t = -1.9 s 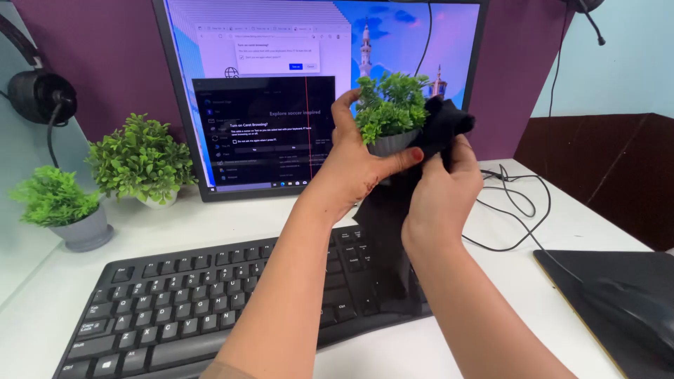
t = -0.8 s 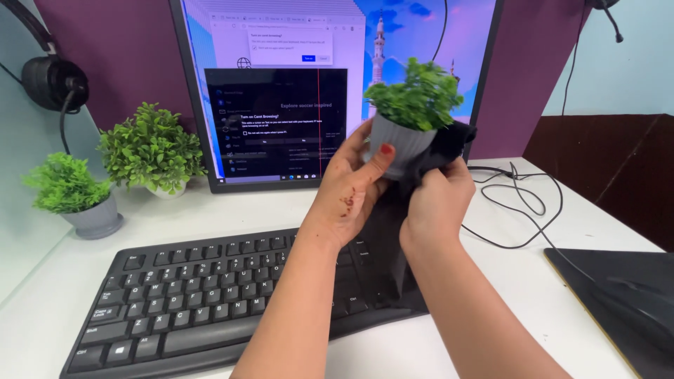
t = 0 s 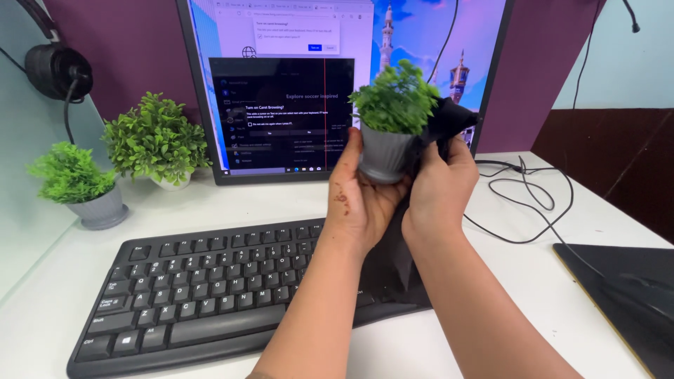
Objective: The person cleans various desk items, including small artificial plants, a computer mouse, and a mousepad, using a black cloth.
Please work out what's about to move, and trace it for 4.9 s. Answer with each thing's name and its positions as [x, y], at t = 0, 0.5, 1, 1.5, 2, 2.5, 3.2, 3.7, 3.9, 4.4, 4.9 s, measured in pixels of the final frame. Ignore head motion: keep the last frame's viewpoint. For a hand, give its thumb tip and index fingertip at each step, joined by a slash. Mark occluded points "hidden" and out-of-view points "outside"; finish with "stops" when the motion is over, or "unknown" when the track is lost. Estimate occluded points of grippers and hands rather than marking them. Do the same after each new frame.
small artificial plant in grey pot: [392, 122] [376, 129] [381, 133] [375, 126] [385, 136] [386, 143] [388, 148] [397, 135] [395, 124] [398, 121] [415, 105]
black cloth: [400, 232] [400, 231] [406, 175] [402, 183] [401, 206] [399, 231] [397, 231] [403, 246] [412, 234] [566, 187] [541, 229]
left hand: [350, 132]/[387, 127] [346, 154]/[380, 150] [342, 149]/[360, 144] [344, 139]/[382, 159] [359, 153]/[381, 148] [410, 166]/[389, 142] [397, 167]/[371, 130] [427, 150]/[367, 112] [426, 139]/[368, 110] [429, 131]/[380, 110] [445, 117]/[403, 96]
right hand: [429, 138]/[424, 127] [414, 149]/[407, 137] [410, 165]/[412, 146] [410, 160]/[410, 140] [421, 168]/[430, 141] [422, 178]/[420, 154] [420, 183]/[424, 153] [426, 169]/[403, 172] [434, 163]/[411, 178] [648, 64]/[603, 79] [594, 154]/[560, 155]

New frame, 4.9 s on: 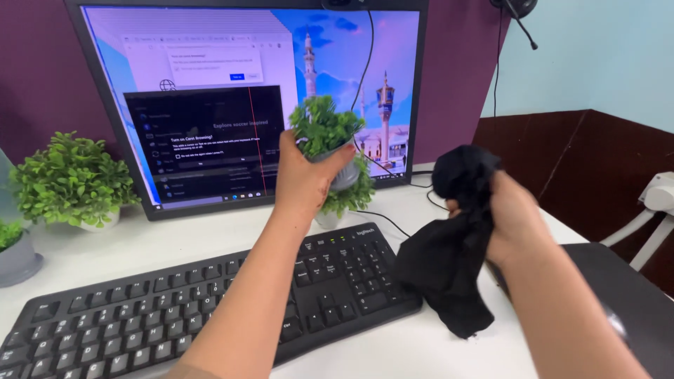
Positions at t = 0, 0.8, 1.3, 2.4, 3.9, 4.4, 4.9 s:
small artificial plant in grey pot: [327, 137] [437, 231] [438, 237] [451, 168] stops
black cloth: [455, 242] [513, 254] [517, 256] [673, 185] [482, 165] [478, 187] [469, 191]
left hand: [352, 148]/[316, 129] [454, 256]/[414, 222] [452, 269]/[411, 227] [428, 163]/[419, 147] [443, 136]/[441, 119] [430, 138]/[427, 125] [429, 135]/[424, 112]
right hand: [489, 170]/[463, 172] [557, 179]/[529, 178] [566, 179]/[536, 178] outside/[663, 87] [459, 138]/[456, 122] [438, 163]/[429, 160] [435, 166]/[422, 165]

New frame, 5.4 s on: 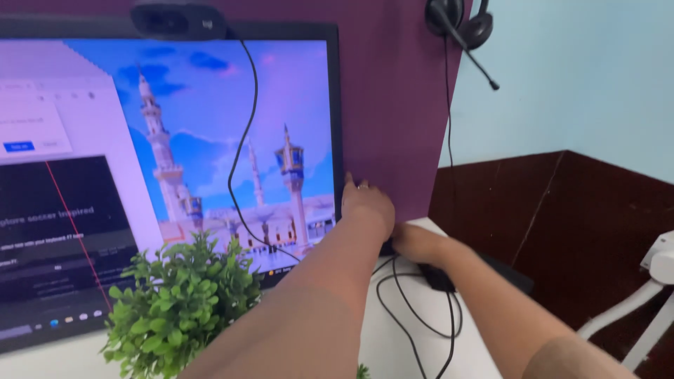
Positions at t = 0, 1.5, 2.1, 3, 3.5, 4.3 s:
black cloth: [440, 277] [439, 262] [477, 295] [483, 220] [448, 267] [434, 261]
left hand: [382, 217]/[380, 197] [376, 242]/[381, 222] [387, 275]/[428, 259] [394, 223]/[409, 220] [379, 233]/[375, 227] [354, 217]/[365, 208]
right hand: [398, 246]/[379, 238] [420, 244]/[400, 230] [479, 287]/[448, 258] [522, 173]/[508, 163] [426, 249]/[390, 245] [406, 243]/[387, 240]

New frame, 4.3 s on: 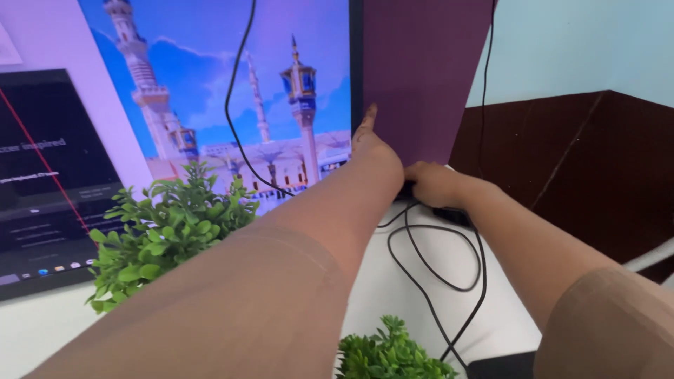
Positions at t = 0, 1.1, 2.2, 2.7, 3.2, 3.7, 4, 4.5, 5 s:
black cloth: [448, 213] [480, 253] outside [591, 318] outside outside stops
bushy artificial plant in white pot: [168, 240] [168, 240] [168, 240] [168, 240] [168, 240] [168, 240] [168, 240] [168, 240] [170, 334]
left hand: [360, 161]/[373, 152] [365, 198]/[373, 192] [201, 273]/[258, 226] outside/[10, 265] outside/[47, 310] outside/[10, 255] [71, 214]/[78, 224] [86, 236]/[163, 247] [70, 279]/[184, 259]
right hand: [418, 192]/[397, 188] [482, 254]/[465, 228] outside unknown

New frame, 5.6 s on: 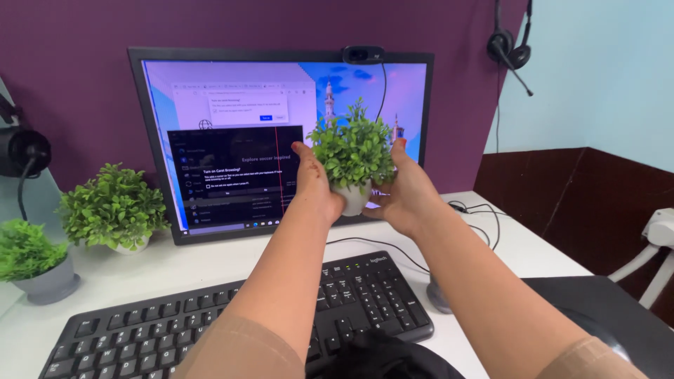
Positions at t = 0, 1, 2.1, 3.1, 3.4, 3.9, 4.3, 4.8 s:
bushy artificial plant in white pot: [352, 158] [531, 89] [486, 144] [477, 154] [482, 152] stops
left hand: [296, 141]/[341, 137] [464, 74]/[498, 80] [459, 145]/[466, 145] [450, 157]/[455, 161] [450, 161]/[456, 164] [445, 167]/[447, 169] [446, 163]/[451, 166] [447, 162]/[452, 166]
right hand: [399, 139]/[368, 154] [525, 123]/[514, 107] [483, 173]/[484, 159] [465, 178]/[470, 175] [466, 175]/[473, 177] [469, 173]/[474, 169] [469, 175]/[478, 172] [470, 179]/[473, 175]

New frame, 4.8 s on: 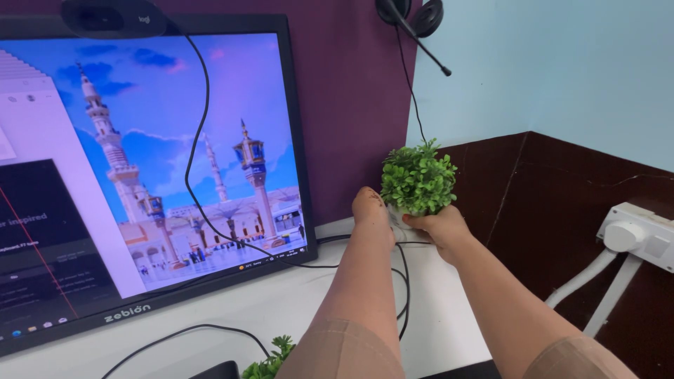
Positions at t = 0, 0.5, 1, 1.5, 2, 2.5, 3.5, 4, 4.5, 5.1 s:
small artificial plant in grey pot: [270, 362] [270, 362] [270, 362] [270, 362] [270, 362] [270, 362] [343, 335] [501, 216] [474, 274] [455, 254]
bushy artificial plant in white pot: [417, 184] [429, 199] stops
left hand: [372, 191]/[381, 196] [382, 193]/[385, 202] [398, 204]/[398, 217] [392, 220]/[391, 224] [292, 243]/[320, 239] outside [275, 311]/[271, 316] [430, 194]/[428, 197] [427, 240]/[435, 243] [421, 247]/[419, 245]
right hand: [404, 220]/[410, 210] [433, 237]/[431, 228] [459, 258]/[461, 254] [473, 298]/[479, 261] outside/[437, 303] outside outside [519, 302]/[517, 248] [469, 315]/[485, 285] [448, 291]/[474, 260]

